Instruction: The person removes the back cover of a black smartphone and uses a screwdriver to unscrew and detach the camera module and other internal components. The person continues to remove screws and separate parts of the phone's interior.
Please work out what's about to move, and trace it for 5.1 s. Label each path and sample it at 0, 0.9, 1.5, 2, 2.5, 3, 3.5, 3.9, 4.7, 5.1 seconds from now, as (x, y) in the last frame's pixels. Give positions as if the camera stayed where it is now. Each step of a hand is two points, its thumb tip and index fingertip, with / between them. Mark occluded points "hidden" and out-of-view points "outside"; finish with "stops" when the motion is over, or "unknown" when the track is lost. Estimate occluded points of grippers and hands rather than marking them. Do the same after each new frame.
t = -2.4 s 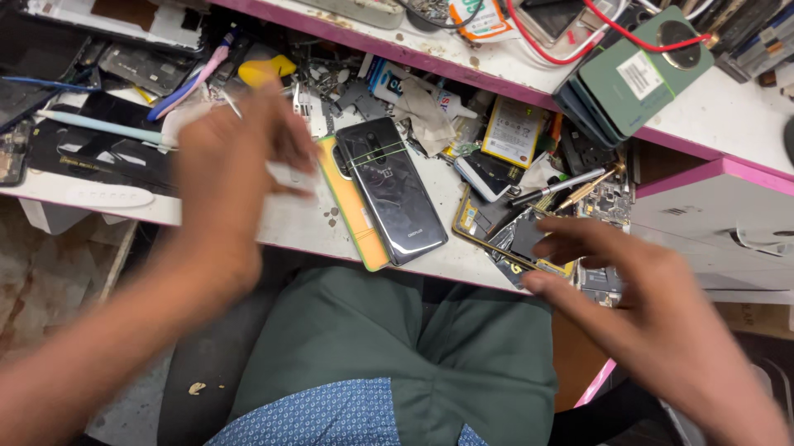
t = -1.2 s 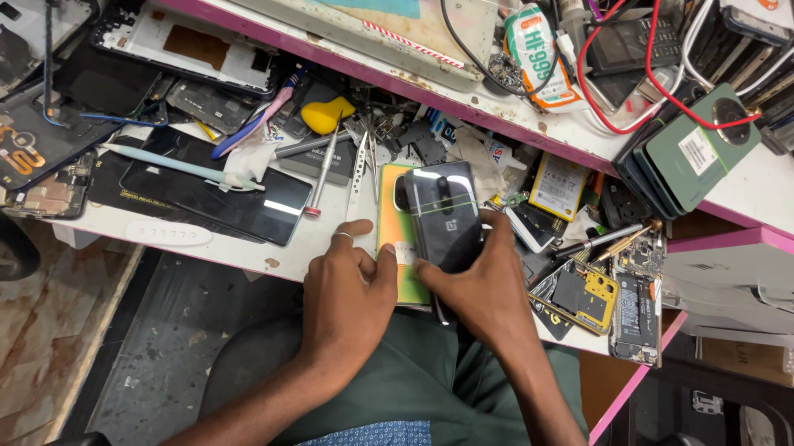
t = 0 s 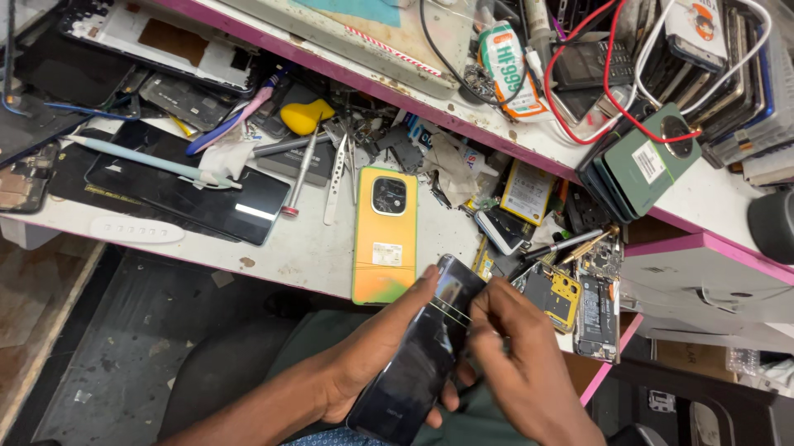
black smartphone body: (417, 353) (413, 334) (379, 283) (387, 304) (411, 274) (421, 262) (429, 274) (446, 306) (452, 308) (453, 329)
black phone back cover: (417, 353) (413, 334) (379, 283) (386, 304) (410, 275) (418, 263) (426, 275) (442, 307) (448, 309) (424, 333)
small thin pry blade: hidden hidden (438, 288) (447, 286) (460, 290) (476, 295) (494, 301) (512, 279) (510, 280) (496, 274)
green rubber band: (452, 312) (490, 236) (465, 223) stops
left hand: (427, 267)/(474, 338) (397, 251)/(462, 310) (337, 198)/(423, 246) (360, 209)/(435, 257) (406, 199)/(443, 238) (424, 193)/(448, 235) (446, 222)/(453, 257) (466, 255)/(477, 279) (456, 238)/(496, 280) (444, 242)/(481, 298)
right hand: (478, 326)/(484, 328) (492, 244)/(495, 241) (461, 298)/(461, 285) (454, 304)/(453, 279) (443, 300)/(461, 296) (450, 325)/(452, 281) (480, 303)/(486, 286) (514, 280)/(519, 259) (514, 281)/(511, 260) (504, 273)/(502, 257)

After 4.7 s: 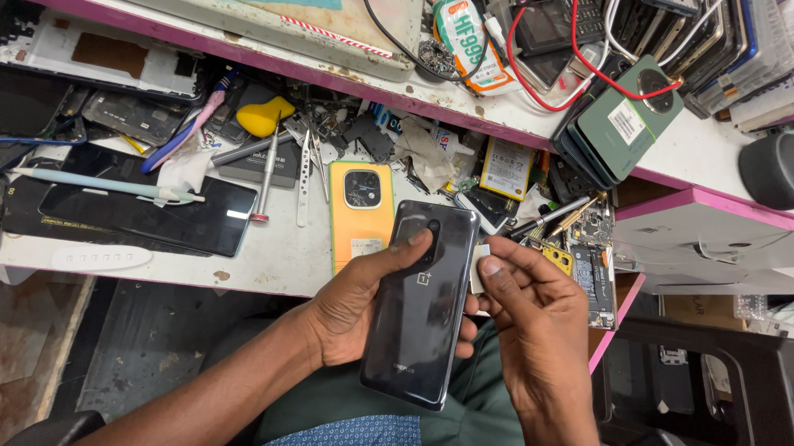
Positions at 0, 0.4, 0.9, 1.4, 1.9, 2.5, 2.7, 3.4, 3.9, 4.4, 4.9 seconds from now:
black smartphone body: (419, 304) (426, 324) (426, 319) (383, 289) (359, 284) (358, 287) (360, 284) (355, 287) (358, 294) (393, 327) (391, 319)
black phone back cover: (419, 304) (400, 330) (426, 319) (382, 289) (357, 285) (437, 267) (468, 252) (425, 259) (413, 225) stops
silver screwdriver with red cap: (267, 173) (267, 173) (267, 173) (267, 173) (267, 173) (267, 173) (267, 173) (267, 173) (267, 173) (260, 206) (460, 159)
small thin pry blade: (479, 268) (463, 263) (495, 256) (462, 275) (423, 225) (423, 225) (423, 225) hidden hidden hidden hidden
left hand: (419, 230)/(471, 267) (412, 234)/(460, 286) (421, 235)/(470, 284) (337, 196)/(421, 245) (293, 197)/(389, 233) (297, 206)/(390, 227) (295, 202)/(386, 230) (297, 205)/(382, 232) (292, 215)/(382, 237) (333, 239)/(427, 281) (337, 232)/(432, 275)
right hand: (491, 265)/(487, 244) (479, 259)/(477, 242) (515, 256)/(518, 243) (468, 266)/(470, 258) (421, 293)/(426, 290) (447, 332)/(466, 326) (473, 309)/(489, 303) (410, 334)/(424, 290) (423, 263)/(433, 255) (276, 208)/(248, 193) (454, 166)/(473, 125)

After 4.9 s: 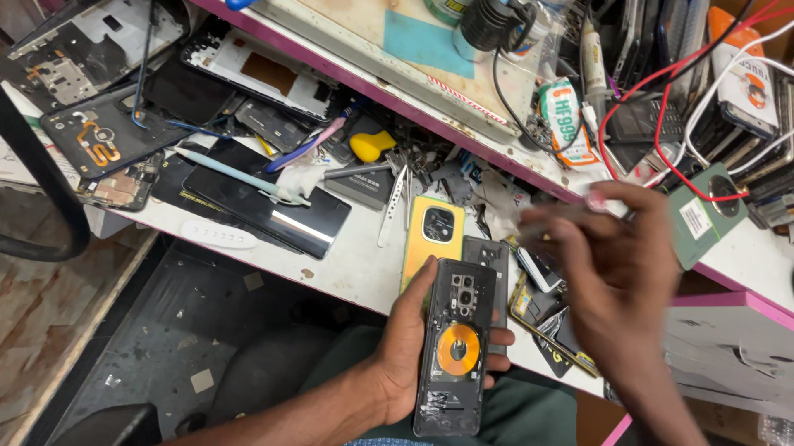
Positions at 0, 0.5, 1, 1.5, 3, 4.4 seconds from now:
black smartphone body: (455, 348) (475, 362) (483, 370) (482, 368) (467, 341) (465, 342)
silver screwdriver with red cap: (561, 218) (613, 340) (594, 380) (583, 377) (562, 317) (565, 327)
left hand: (422, 257)/(499, 316) (438, 261)/(515, 332) (458, 268)/(527, 335) (456, 268)/(524, 335) (438, 245)/(497, 306) (439, 246)/(498, 308)
right hand: (561, 224)/(586, 193) (616, 342)/(655, 311) (582, 371)/(648, 387) (564, 371)/(626, 379) (547, 320)/(575, 303) (552, 327)/(579, 302)

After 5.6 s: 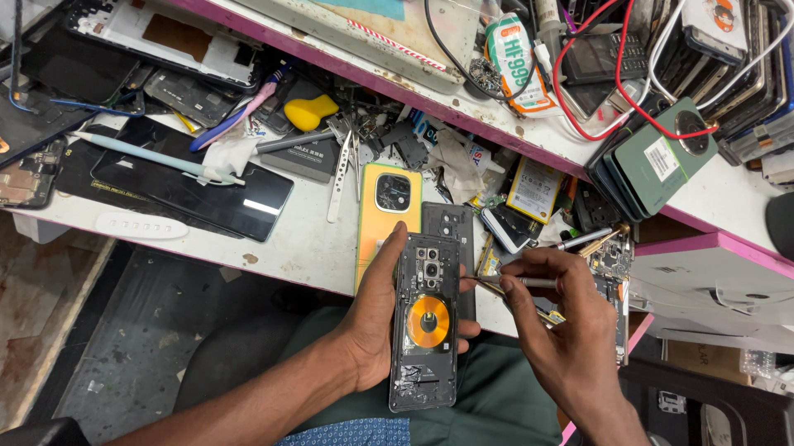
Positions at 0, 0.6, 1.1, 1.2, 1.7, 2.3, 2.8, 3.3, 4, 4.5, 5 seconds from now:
silver screwdriver with red cap: (526, 281) (553, 297) (531, 304) (532, 304) (520, 300) (530, 288) (528, 293) (522, 293) (525, 294) (534, 286) (534, 295)
left hand: (394, 226)/(464, 269) (400, 232)/(469, 278) (403, 235)/(470, 284) (403, 236)/(470, 284) (402, 236)/(467, 284) (405, 232)/(471, 281) (404, 233)/(469, 283) (404, 233)/(469, 281) (404, 233)/(468, 282) (404, 232)/(469, 279) (401, 230)/(468, 275)
right hand: (512, 284)/(530, 258) (534, 285)/(563, 272) (515, 297)/(542, 282) (514, 297)/(541, 283) (509, 312)/(519, 299) (512, 302)/(541, 273) (512, 299)/(531, 280) (503, 304)/(520, 280) (505, 303)/(519, 283) (527, 293)/(546, 281) (518, 295)/(538, 275)

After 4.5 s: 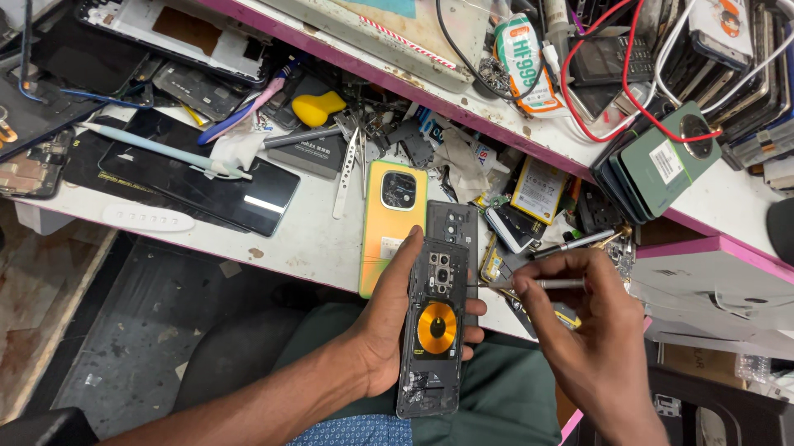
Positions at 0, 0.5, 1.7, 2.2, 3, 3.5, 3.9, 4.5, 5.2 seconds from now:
right hand: (531, 291)/(550, 279) (522, 293)/(542, 273) (522, 289)/(540, 270) (536, 285)/(558, 269) (531, 284)/(556, 272) (520, 308)/(524, 298) (519, 292)/(538, 278) (535, 283)/(548, 262) (535, 291)/(551, 263)

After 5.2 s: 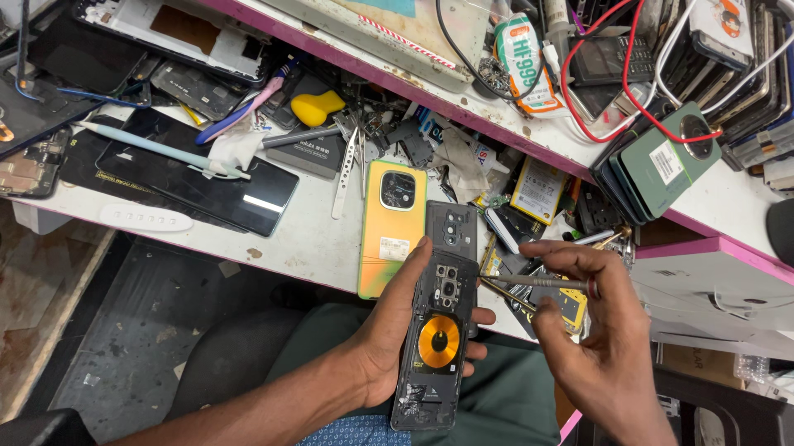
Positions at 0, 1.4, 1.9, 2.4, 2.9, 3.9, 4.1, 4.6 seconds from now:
black smartphone body: (435, 342) (431, 330) (430, 330) (437, 346) (441, 350) (438, 364) stops
silver screwdriver with red cap: (538, 281) (531, 290) (549, 286) (551, 293) (545, 293) (531, 292) (535, 290) (533, 298)
left hand: (418, 238)/(479, 283) (402, 232)/(469, 274) (402, 234)/(467, 266) (419, 242)/(483, 286) (428, 249)/(488, 293) (429, 262)/(485, 307) stops
right hand: (536, 292)/(552, 264) (521, 290)/(541, 272) (541, 285)/(559, 267) (545, 289)/(567, 273) (533, 291)/(555, 275) (523, 305)/(540, 295) (530, 291)/(548, 286) (519, 310)/(528, 292)

